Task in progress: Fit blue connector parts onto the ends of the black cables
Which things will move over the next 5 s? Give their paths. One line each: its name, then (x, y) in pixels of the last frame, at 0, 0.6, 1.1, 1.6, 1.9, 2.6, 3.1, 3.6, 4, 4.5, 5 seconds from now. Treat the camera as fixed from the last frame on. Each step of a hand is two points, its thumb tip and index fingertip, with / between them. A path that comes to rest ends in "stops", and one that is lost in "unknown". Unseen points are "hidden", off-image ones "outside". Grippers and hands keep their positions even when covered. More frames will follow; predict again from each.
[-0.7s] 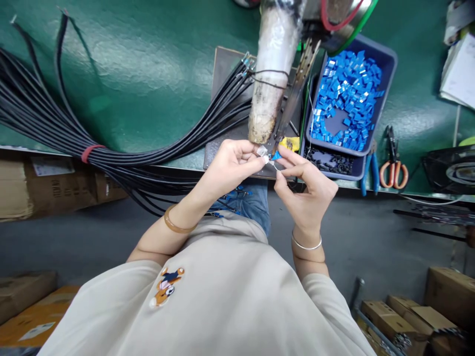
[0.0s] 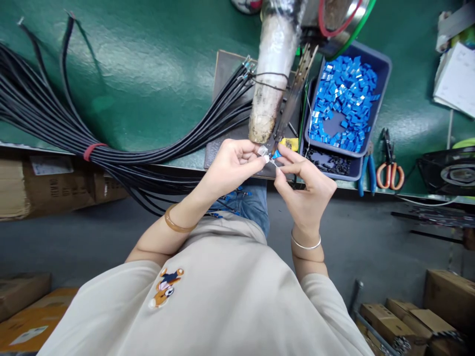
black cable: (249, 156) (247, 160) (249, 160) (248, 157) (249, 159) (249, 161) (249, 165) (249, 165) (254, 188) (243, 189) hidden
blue connector: (276, 155) (273, 160) (274, 162) (274, 160) (274, 160) (273, 161) (274, 161) (273, 163) (278, 189) (269, 202) hidden
thin solder wire: (275, 165) (276, 169) (274, 169) (273, 167) (274, 168) (272, 169) (273, 168) (283, 168) (291, 169) (339, 176) (350, 151)
left hand: (271, 160)/(269, 165) (276, 167)/(265, 174) (270, 167)/(262, 173) (270, 164)/(262, 171) (270, 165)/(262, 172) (266, 165)/(259, 172) (267, 165)/(266, 171) (267, 165)/(268, 172) (269, 189)/(273, 190) (260, 192)/(260, 190) (250, 172)/(253, 171)
right hand: (279, 173)/(277, 175) (278, 175)/(277, 179) (278, 174)/(278, 179) (276, 175)/(275, 178) (276, 174)/(275, 176) (275, 174)/(273, 177) (277, 171)/(276, 173) (276, 174)/(275, 176) (297, 174)/(298, 177) (354, 240)/(332, 214) (340, 163)/(337, 170)

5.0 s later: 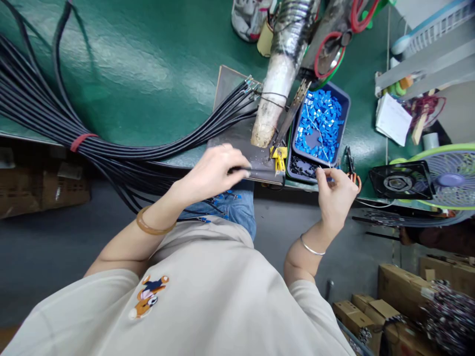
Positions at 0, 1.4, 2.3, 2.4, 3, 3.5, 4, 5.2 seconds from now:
black cable: (236, 169) (242, 173) (241, 190) (237, 178) (246, 179) (245, 179) (241, 174) (244, 186)
small black plastic clip: hidden hidden (307, 170) (308, 170) (264, 180) (264, 182) (260, 178) (263, 183)
thin solder wire: (327, 160) (324, 155) (320, 152) (319, 151) hidden hidden hidden hidden
left hand: (248, 172)/(251, 173) (264, 182)/(258, 177) (262, 198)/(254, 207) (257, 179)/(253, 188) (271, 189)/(259, 190) (270, 191)/(255, 187) (261, 178)/(255, 175) (259, 184)/(255, 189)
right hand: (320, 169)/(317, 176) (334, 170)/(332, 168) (308, 169)/(309, 173) (309, 169)/(309, 172) (266, 181)/(263, 178) (265, 181)/(264, 184) (264, 184)/(261, 180) (265, 183)/(264, 188)

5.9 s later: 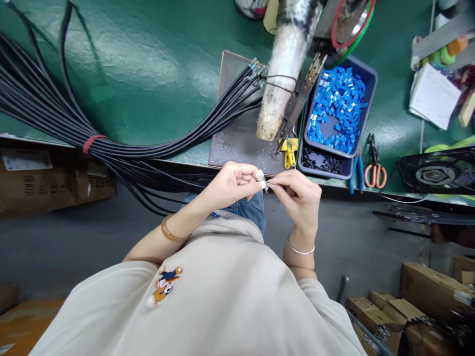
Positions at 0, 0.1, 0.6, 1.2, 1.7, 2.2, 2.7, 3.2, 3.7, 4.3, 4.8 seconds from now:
black cable: (247, 181) (247, 184) (250, 180) (251, 176) (249, 180) (246, 183) (253, 209) (237, 166) (249, 165) (255, 168) (256, 169)
blue connector: hidden hidden hidden hidden hidden hidden hidden hidden (341, 152) (281, 171) (276, 170)
small black plastic clip: (267, 184) (269, 186) (287, 175) (272, 174) (270, 176) (266, 181) hidden hidden hidden hidden hidden
left hand: (267, 187)/(260, 191) (268, 189)/(260, 194) (270, 181)/(268, 186) (270, 177)/(266, 181) (267, 183)/(269, 183) (263, 187)/(262, 178) (267, 217)/(254, 225) (251, 171)/(256, 171) (270, 167)/(266, 173) (274, 172)/(270, 175) (274, 175)/(269, 176)
right hand: (272, 185)/(268, 186) (273, 188)/(270, 189) (289, 177)/(287, 172) (274, 174)/(273, 174) (274, 175)/(273, 179) (268, 181)/(271, 184) (340, 176)/(335, 172) (339, 128)/(336, 130) (351, 140)/(356, 146) (282, 177)/(284, 178) (279, 179)/(279, 179)

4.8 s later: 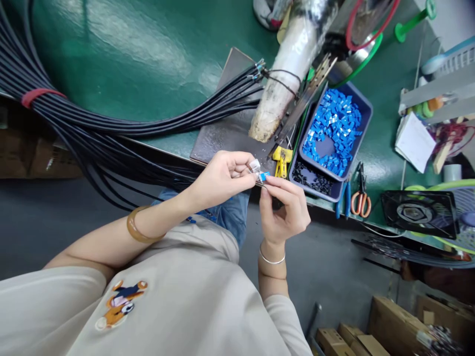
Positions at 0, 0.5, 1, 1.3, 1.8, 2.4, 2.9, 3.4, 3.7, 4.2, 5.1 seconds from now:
black cable: (242, 172) (243, 162) (243, 157) (244, 154) (244, 158) (243, 162) (245, 158) (244, 162) (244, 169) (242, 169) (245, 158)
blue connector: (263, 177) (266, 166) (271, 160) (272, 159) (271, 161) (269, 163) (270, 162) (269, 165) (267, 169) (263, 172) (268, 165)
left hand: (261, 181)/(255, 182) (264, 170)/(255, 178) (265, 166)/(262, 169) (266, 163)/(262, 167) (265, 166)/(263, 169) (260, 171)/(257, 176) (262, 168)/(261, 171) (260, 171)/(256, 175) (260, 176)/(259, 182) (258, 177)/(255, 183) (262, 168)/(254, 173)
right hand: (265, 188)/(265, 187) (267, 180)/(267, 181) (269, 174)/(267, 176) (269, 173)/(267, 175) (269, 172)/(268, 172) (269, 173)/(268, 175) (269, 171)/(267, 170) (269, 175)/(268, 174) (269, 175)/(267, 174) (265, 181)/(262, 179) (271, 176)/(270, 179)

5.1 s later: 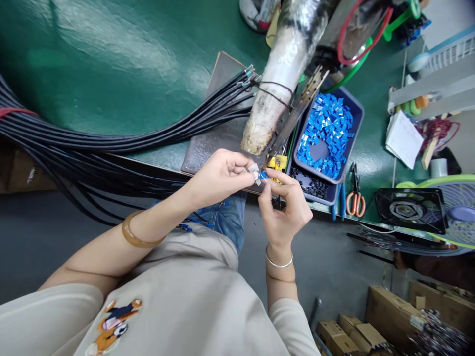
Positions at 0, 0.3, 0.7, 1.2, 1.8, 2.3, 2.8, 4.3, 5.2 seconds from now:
black cable: (239, 170) (240, 169) (238, 172) (237, 173) (237, 175) (230, 195) (217, 223) (233, 195) (230, 190)
blue connector: (263, 176) (265, 173) (262, 177) (262, 175) (261, 177) (258, 194) (248, 237) (261, 187) (258, 186)
left hand: (257, 180)/(248, 185) (257, 179)/(250, 183) (255, 181)/(248, 187) (258, 180)/(252, 185) (257, 178)/(250, 186) (242, 199)/(241, 198) (235, 234)/(214, 239) (251, 195)/(243, 203) (247, 195)/(243, 202)
right hand: (266, 186)/(266, 191) (267, 184)/(265, 189) (264, 188)/(263, 195) (264, 185)/(262, 191) (262, 187)/(261, 195) (335, 206)/(334, 212) unknown

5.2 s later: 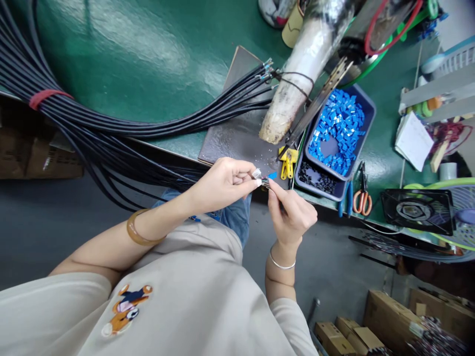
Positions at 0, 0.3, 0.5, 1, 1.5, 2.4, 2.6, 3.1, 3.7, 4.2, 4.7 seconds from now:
black cable: (244, 179) (245, 184) (245, 184) (243, 174) (252, 165) (251, 161) (251, 163) (251, 163) (251, 163) (255, 158) (253, 163)
blue connector: (272, 176) (276, 179) (277, 179) (274, 179) (279, 165) (281, 162) (278, 165) (277, 166) (279, 169) (281, 164) (279, 170)
left hand: (261, 184)/(256, 191) (263, 188)/(265, 191) (263, 188)/(268, 189) (265, 180)/(259, 186) (271, 168)/(267, 175) (272, 165)/(271, 170) (270, 167)/(266, 172) (270, 168)/(265, 175) (275, 171)/(265, 179) (275, 164)/(268, 172) (272, 172)/(269, 173)
right hand: (271, 193)/(268, 182) (273, 190)/(274, 184) (268, 189)/(267, 192) (296, 193)/(304, 188) (279, 183)/(281, 190) (279, 180)/(279, 182) (278, 182)/(279, 184) (276, 183)/(278, 186) (277, 184)/(279, 186) (277, 179)/(278, 180) (275, 183)/(279, 185)

